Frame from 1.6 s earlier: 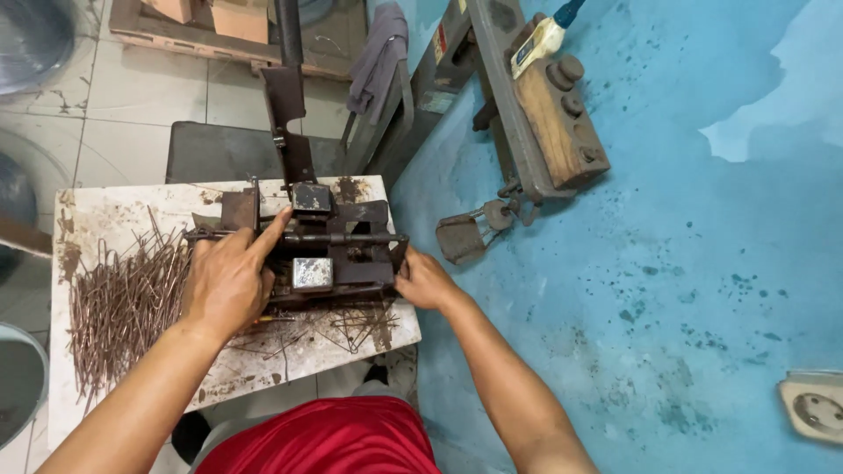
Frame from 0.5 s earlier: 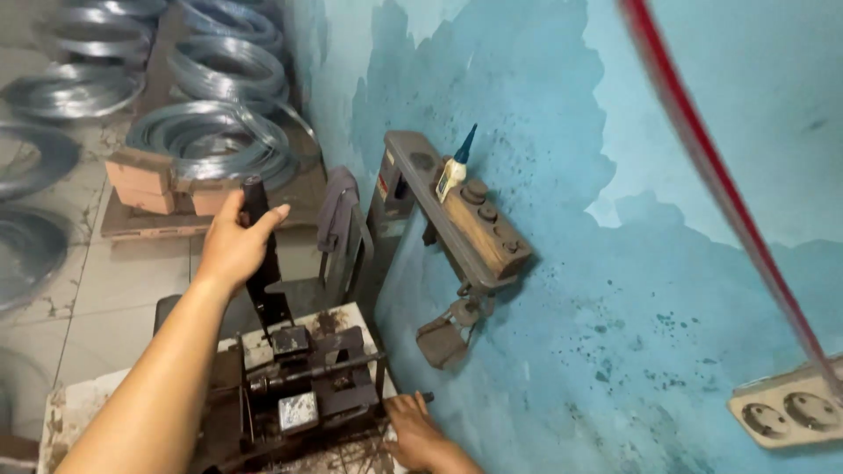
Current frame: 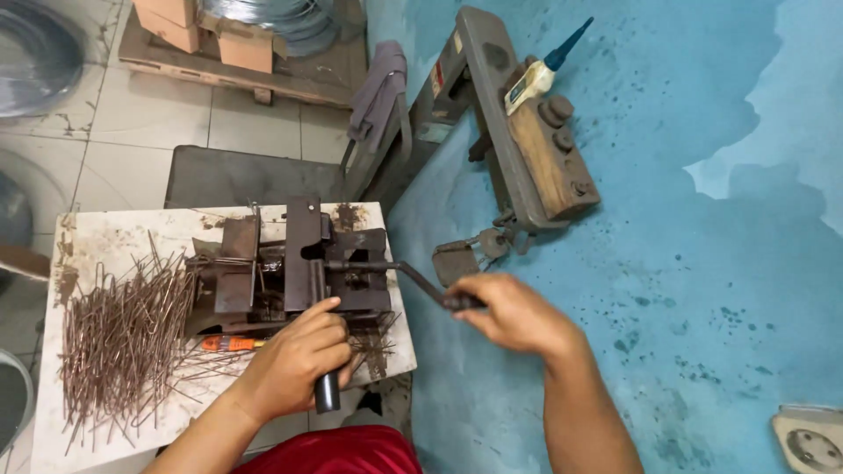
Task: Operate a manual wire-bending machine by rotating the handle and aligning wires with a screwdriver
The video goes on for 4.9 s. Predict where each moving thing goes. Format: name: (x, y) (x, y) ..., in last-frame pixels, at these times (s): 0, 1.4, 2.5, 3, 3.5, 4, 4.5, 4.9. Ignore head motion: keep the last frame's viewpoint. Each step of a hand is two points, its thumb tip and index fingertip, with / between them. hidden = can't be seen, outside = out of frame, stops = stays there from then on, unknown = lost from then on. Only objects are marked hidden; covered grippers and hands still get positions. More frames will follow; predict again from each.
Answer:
black clamp lever with metal plate: (319, 300) (325, 308) (325, 307) (323, 306) (320, 302) (322, 259) (298, 119) (291, 118)
metal crank handle: (421, 282) (391, 282) (409, 211) (393, 294) (416, 276) (437, 326) (429, 318) (415, 304)
left hand: (355, 359)/(343, 362) (358, 356)/(333, 364) (356, 354)/(333, 364) (354, 357)/(334, 366) (357, 365)/(334, 367) (373, 279)/(341, 291) (322, 96)/(299, 69) (292, 134)/(277, 74)
right hand: (458, 320)/(447, 303) (399, 343)/(403, 339) (436, 198)/(441, 182) (406, 362)/(410, 353) (449, 312)/(450, 293) (422, 353)/(444, 370) (413, 342)/(425, 340) (402, 345)/(412, 318)

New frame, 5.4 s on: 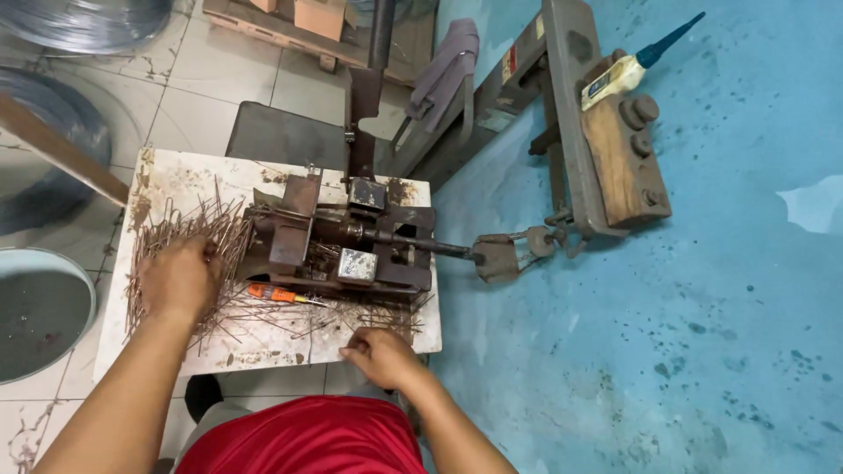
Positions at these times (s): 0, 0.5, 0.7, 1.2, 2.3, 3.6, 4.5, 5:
thin U-shaped copper wire: hidden hidden hidden hidden (273, 300) (337, 224) hidden hidden
left hand: (224, 264)/(214, 253) (207, 262)/(200, 249) (203, 264)/(199, 240) (200, 231)/(186, 245) (246, 307)/(249, 317) (317, 258)/(319, 225) (305, 246)/(314, 238) (307, 245)/(319, 227)
right hand: (341, 352)/(352, 354) (325, 363)/(335, 365) (331, 367)/(339, 370) (333, 369)/(340, 373) (305, 320)/(299, 300) (371, 232)/(372, 231) (423, 278)/(427, 271) (442, 265)/(444, 263)

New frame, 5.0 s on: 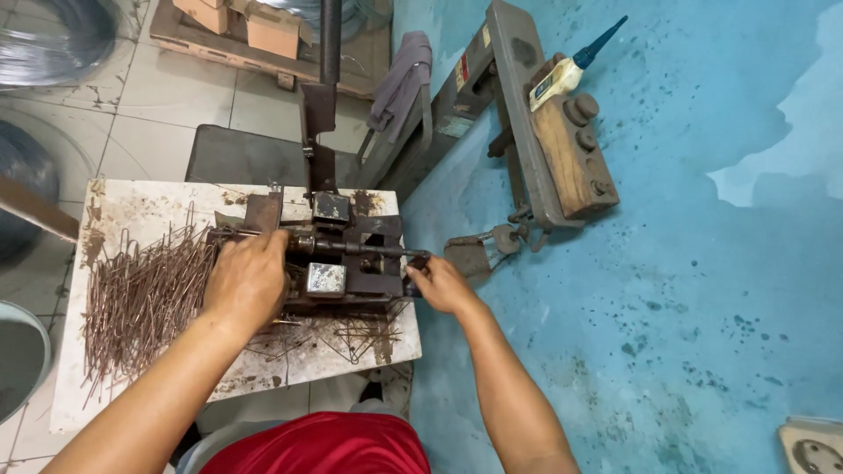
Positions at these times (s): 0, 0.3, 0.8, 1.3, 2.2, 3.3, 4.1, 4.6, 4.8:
black clamp lever with metal plate: (324, 90) (324, 90) (324, 90) (324, 90) (337, 268) (339, 285) stops
metal crank handle: (419, 259) (410, 228) (410, 267) (403, 276) (438, 275) (422, 214) (411, 226) (435, 238) (420, 209)
left hand: (273, 264)/(284, 245) (279, 283)/(291, 224) (282, 278)/(298, 216) (345, 70)/(298, 21) (380, 327)/(357, 332) (365, 344)/(346, 349) (361, 340)/(339, 343) (368, 342)/(345, 342) (365, 336)/(341, 344)
right hand: (412, 272)/(414, 270) (411, 266)/(411, 220) (401, 300)/(404, 280) (387, 303)/(397, 286) (469, 319)/(460, 304) (433, 185)/(433, 169) (414, 208)/(416, 196) (483, 255)/(476, 238) (434, 189)/(434, 175)

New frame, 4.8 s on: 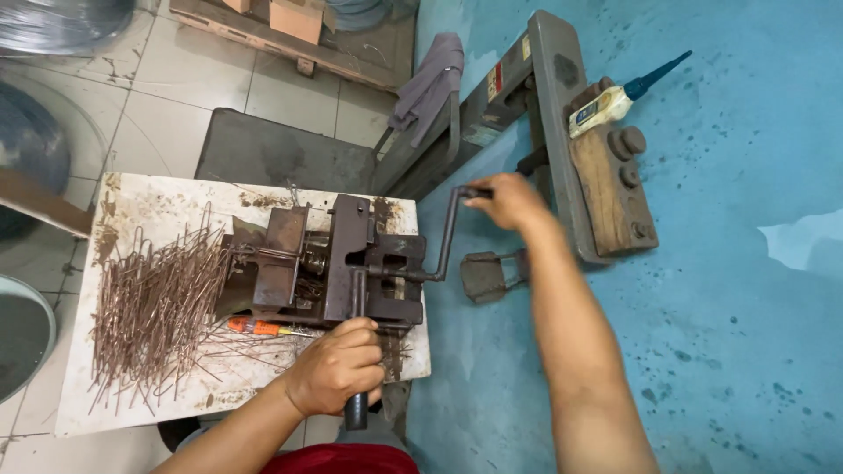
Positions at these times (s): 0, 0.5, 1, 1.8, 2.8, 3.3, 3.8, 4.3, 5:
black clamp lever with metal plate: (358, 307) (359, 308) (359, 316) (383, 258) (360, 113) stops
metal crank handle: (448, 233) (455, 325) (435, 275) outside (455, 347) stops
thin U-shaped copper wire: hidden hidden hidden hidden hidden hidden hidden (309, 357) (317, 277)
left hand: (390, 379)/(363, 383) (391, 379)/(364, 382) (393, 385)/(371, 384) (434, 241)/(397, 264) (249, 191)/(251, 164) (172, 318)/(165, 306) (166, 328)/(149, 337) (263, 348)/(253, 378) (269, 299)/(266, 284)
right hand: (463, 211)/(463, 195) (479, 374)/(472, 358) (431, 274)/(427, 265) (454, 379)/(472, 413) (421, 342)/(436, 322) (372, 381)/(378, 377) (368, 385)/(373, 386) (353, 376)/(352, 361) (377, 283)/(388, 284)

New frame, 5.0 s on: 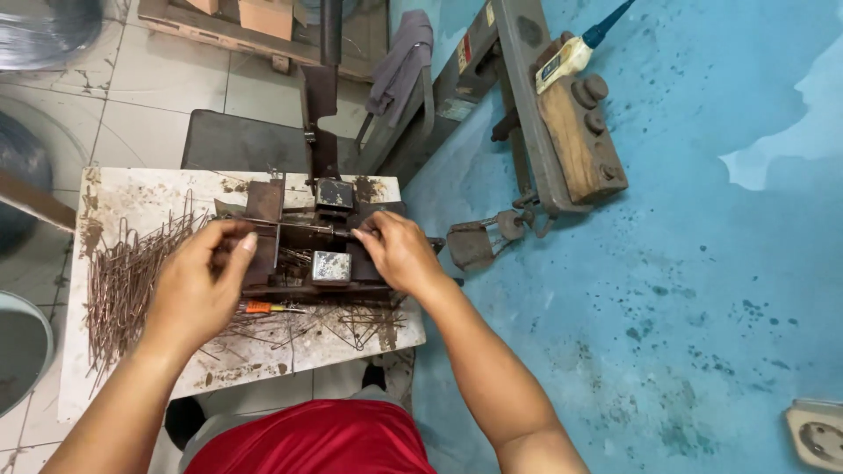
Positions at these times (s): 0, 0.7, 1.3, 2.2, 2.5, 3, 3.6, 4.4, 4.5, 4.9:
black clamp lever with metal plate: (327, 71) (327, 71) (327, 71) (327, 71) (327, 71) (327, 71) (336, 106) (340, 266) stops
metal crank handle: (436, 253) (436, 253) (436, 253) (422, 225) (421, 254) (428, 267) (432, 278) (414, 221) (412, 240) (430, 205)
thin U-shaped copper wire: (298, 226) (299, 232) hidden hidden hidden hidden hidden (254, 219) stops
left hand: (251, 245)/(249, 235) (293, 254)/(293, 228) (288, 259)/(283, 235) (283, 266)/(300, 211) (286, 265)/(300, 203) (338, 18)/outside (393, 62)/(373, 78) (373, 321)/(360, 327) (374, 320)/(359, 326) (371, 327)/(356, 330)
right hand: (356, 231)/(368, 234) (324, 236)/(328, 235) (413, 275)/(417, 261) (413, 260)/(414, 222) (410, 286)/(414, 272) (390, 313)/(404, 273) (409, 330)/(411, 298) (420, 223)/(413, 213) (416, 268)/(415, 266) (479, 237)/(476, 226)

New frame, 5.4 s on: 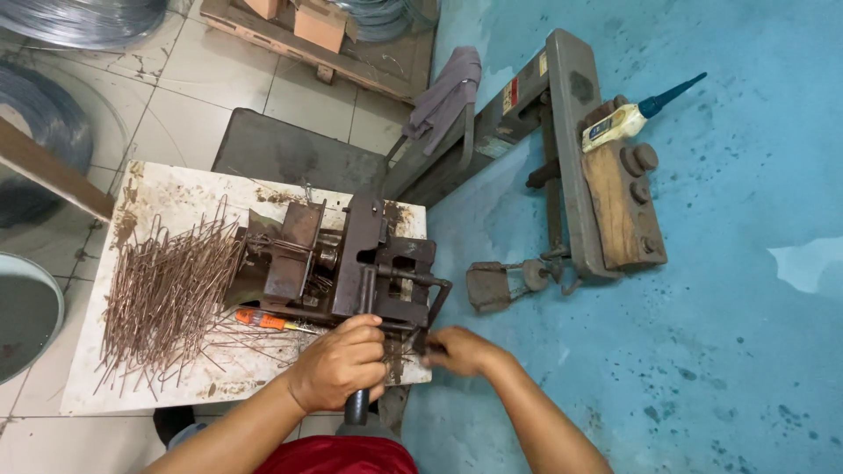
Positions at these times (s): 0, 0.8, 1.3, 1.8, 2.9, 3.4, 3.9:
black clamp lever with metal plate: (365, 303) (365, 306) (366, 304) (370, 299) (386, 117) stops
metal crank handle: (436, 308) (437, 305) (450, 242) (446, 325) (452, 317) (450, 314) (445, 309)
left hand: (389, 377)/(370, 377) (393, 373)/(372, 376) (394, 373)/(371, 376) (396, 370)/(378, 370) (401, 123)/(386, 69) (333, 261)/(328, 245) (321, 257)/(327, 244)
right hand: (428, 357)/(429, 345) (424, 350)/(428, 341) (461, 217)/(464, 203) (423, 374)/(463, 388) (430, 358)/(439, 359) (428, 350)/(434, 353) (421, 348)/(437, 327)

